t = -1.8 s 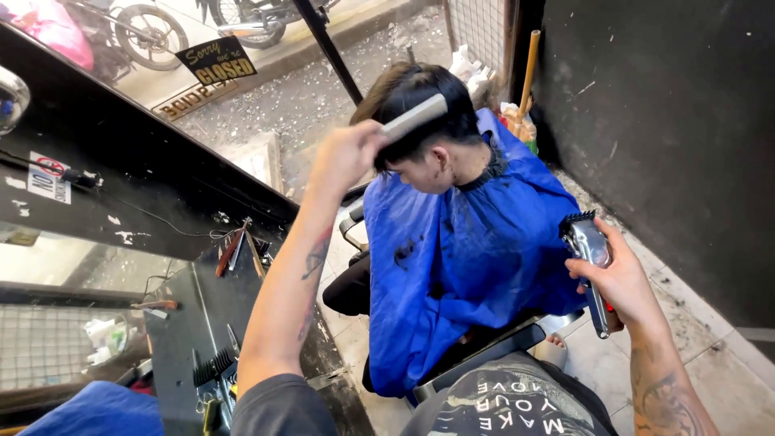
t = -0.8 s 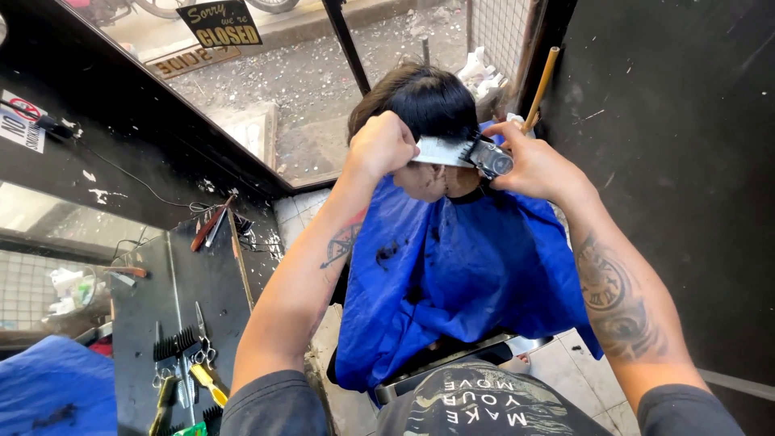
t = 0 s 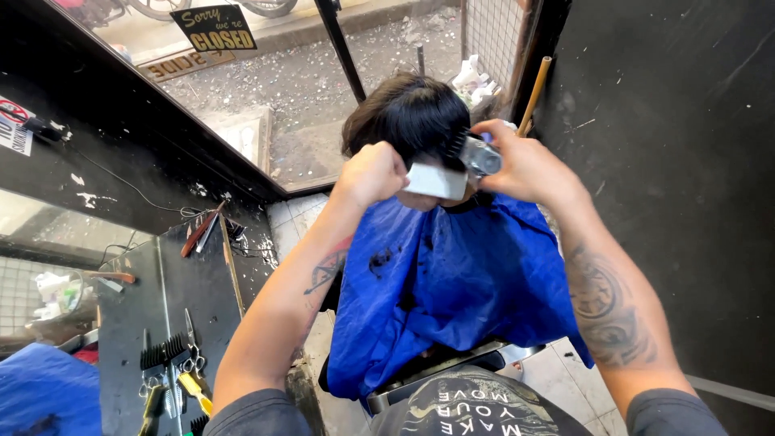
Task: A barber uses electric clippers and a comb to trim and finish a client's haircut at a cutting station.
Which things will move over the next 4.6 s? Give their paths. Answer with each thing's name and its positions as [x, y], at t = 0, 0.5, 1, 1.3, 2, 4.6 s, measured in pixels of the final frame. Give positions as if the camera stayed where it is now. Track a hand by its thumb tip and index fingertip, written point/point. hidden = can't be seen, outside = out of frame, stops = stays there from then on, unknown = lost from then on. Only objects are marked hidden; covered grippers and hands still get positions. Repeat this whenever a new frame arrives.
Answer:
white comb: [435, 182] [443, 138] [429, 177] [437, 130] [428, 173] [467, 156]
silver electric hair clipper: [478, 156] [490, 154] [479, 152] [491, 147] [485, 143] hidden
left hand: [403, 178]/[406, 181] [407, 144]/[413, 144] [391, 171]/[402, 175] [401, 132]/[408, 132] [391, 169]/[396, 172] [452, 159]/[445, 157]
right hand: [476, 185]/[473, 132] [490, 184]/[487, 132] [479, 181]/[473, 128] [492, 178]/[486, 127] [488, 178]/[479, 122] [595, 265]/[592, 239]

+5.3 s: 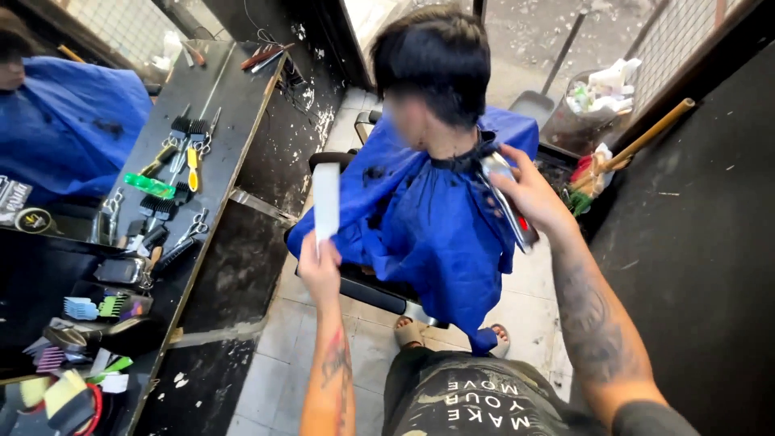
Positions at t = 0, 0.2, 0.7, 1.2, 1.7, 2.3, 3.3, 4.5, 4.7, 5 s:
white comb: [326, 203] [318, 304] [322, 350] [320, 331] [316, 330] [318, 330] [314, 303] [332, 229] [341, 333] [379, 388]
silver electric hair clipper: [509, 200] [491, 177] [478, 178] [458, 166] [456, 178] [452, 163] [481, 143] [504, 168] [498, 159] [496, 159]
left hand: [324, 239]/[326, 229] [321, 333]/[324, 328] [324, 376]/[331, 381] [319, 355]/[324, 355] [316, 354]/[321, 353] [317, 354]/[323, 353] [314, 331]/[322, 339] [329, 268]/[323, 258] [345, 361]/[350, 358] [381, 412]/[388, 412]
right hand: [487, 177]/[499, 147] [469, 147]/[484, 126] [459, 147]/[486, 133] [448, 139]/[479, 121] [444, 150]/[476, 137] [444, 134]/[475, 121] [472, 113]/[499, 101] [483, 143]/[491, 129] [479, 136]/[494, 121] [478, 132]/[498, 119]

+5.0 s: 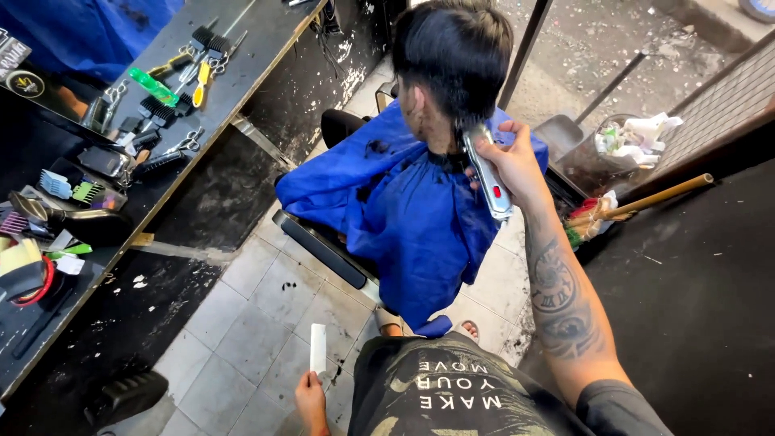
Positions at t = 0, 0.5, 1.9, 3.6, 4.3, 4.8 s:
white comb: [317, 349] [308, 318] [317, 179] [267, 232] [267, 93] [295, 102]
silver electric hair clipper: [487, 172] [488, 172] [574, 199] [524, 241] [448, 195] [395, 198]
left hand: [312, 371]/[319, 372] [301, 340]/[310, 345] [321, 215]/[332, 216] [276, 252]/[288, 255] [309, 146]/[293, 125] [317, 144]/[311, 132]
right hand: [478, 139]/[502, 133] [480, 144]/[507, 134] [581, 170]/[594, 163] [534, 220]/[520, 206] [436, 172]/[427, 171] [375, 173]/[380, 167]

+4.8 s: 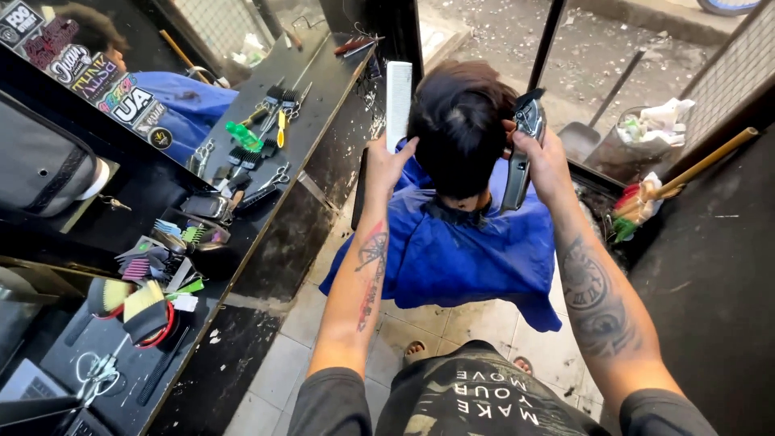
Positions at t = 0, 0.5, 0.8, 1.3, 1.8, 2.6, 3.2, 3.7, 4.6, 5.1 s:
white comb: [397, 105] [391, 99] [380, 90] [458, 151] [358, 284] outside outside outside outside [383, 417]
silver electric hair clipper: [522, 151] [490, 125] [568, 155] [614, 248] [504, 207] [504, 196] [499, 187] [513, 187] [500, 200] [489, 191]
left hand: [420, 137]/[409, 131] [411, 124]/[404, 125] [370, 133]/[371, 119] [432, 173]/[441, 166] [366, 317]/[357, 308] outside outside outside outside outside
right hand: [504, 129]/[499, 131] [473, 102]/[478, 110] [557, 141]/[560, 128] [598, 243]/[606, 213] [484, 186]/[484, 164] [480, 177]/[487, 157] [480, 170]/[486, 148] [484, 173]/[490, 155] [474, 181]/[488, 161] [473, 171]/[484, 150]

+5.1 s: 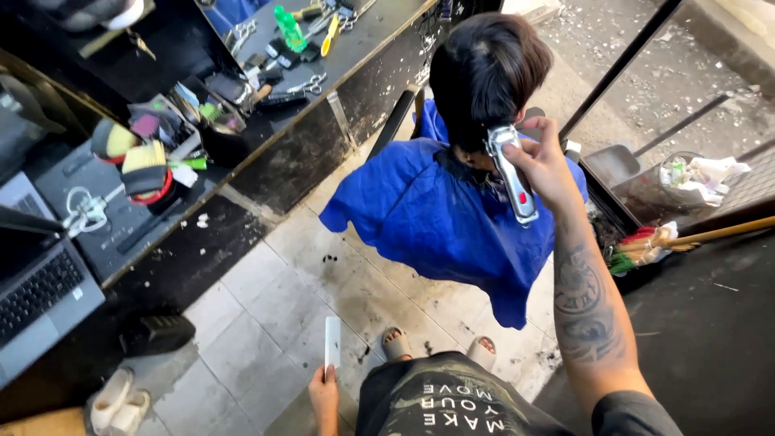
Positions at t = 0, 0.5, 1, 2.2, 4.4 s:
white comb: [332, 344] [410, 63] [489, 14] [533, 19] hidden
silver electric hair clipper: [512, 173] [624, 275] [501, 268] [478, 182] [469, 186]
left hand: [330, 362]/[331, 362] [406, 111]/[390, 107] [473, 51]/[475, 30] [522, 42]/[520, 27] [156, 133]/[191, 170]
right hand: [505, 147]/[524, 129] [618, 256]/[639, 254] [500, 243]/[535, 229] [484, 149]/[515, 150] [477, 154]/[517, 148]

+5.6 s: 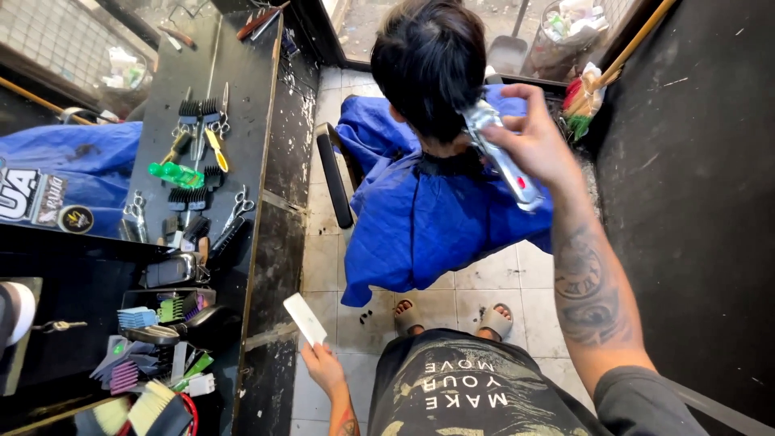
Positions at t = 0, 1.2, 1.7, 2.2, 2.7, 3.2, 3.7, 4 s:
white comb: [305, 320] [454, 148] [445, 101] [447, 109] [445, 122] [438, 141] [446, 96] [438, 154]
silver electric hair clipper: [501, 155] [533, 159] [496, 112] [471, 135] [498, 118] [487, 134] [497, 97] [473, 141]
left hand: [314, 345]/[315, 340] [424, 169]/[424, 170] [414, 125]/[414, 124] [417, 136]/[418, 135] [418, 136]/[419, 133] [415, 147]/[417, 145] [416, 124]/[417, 121] [423, 160]/[423, 157]
right hand: [486, 133]/[505, 101] [512, 183]/[541, 124] [509, 144]/[498, 93] [477, 159]/[459, 109] [509, 147]/[495, 99] [495, 159]/[482, 112] [506, 133]/[489, 74] [481, 162]/[466, 115]

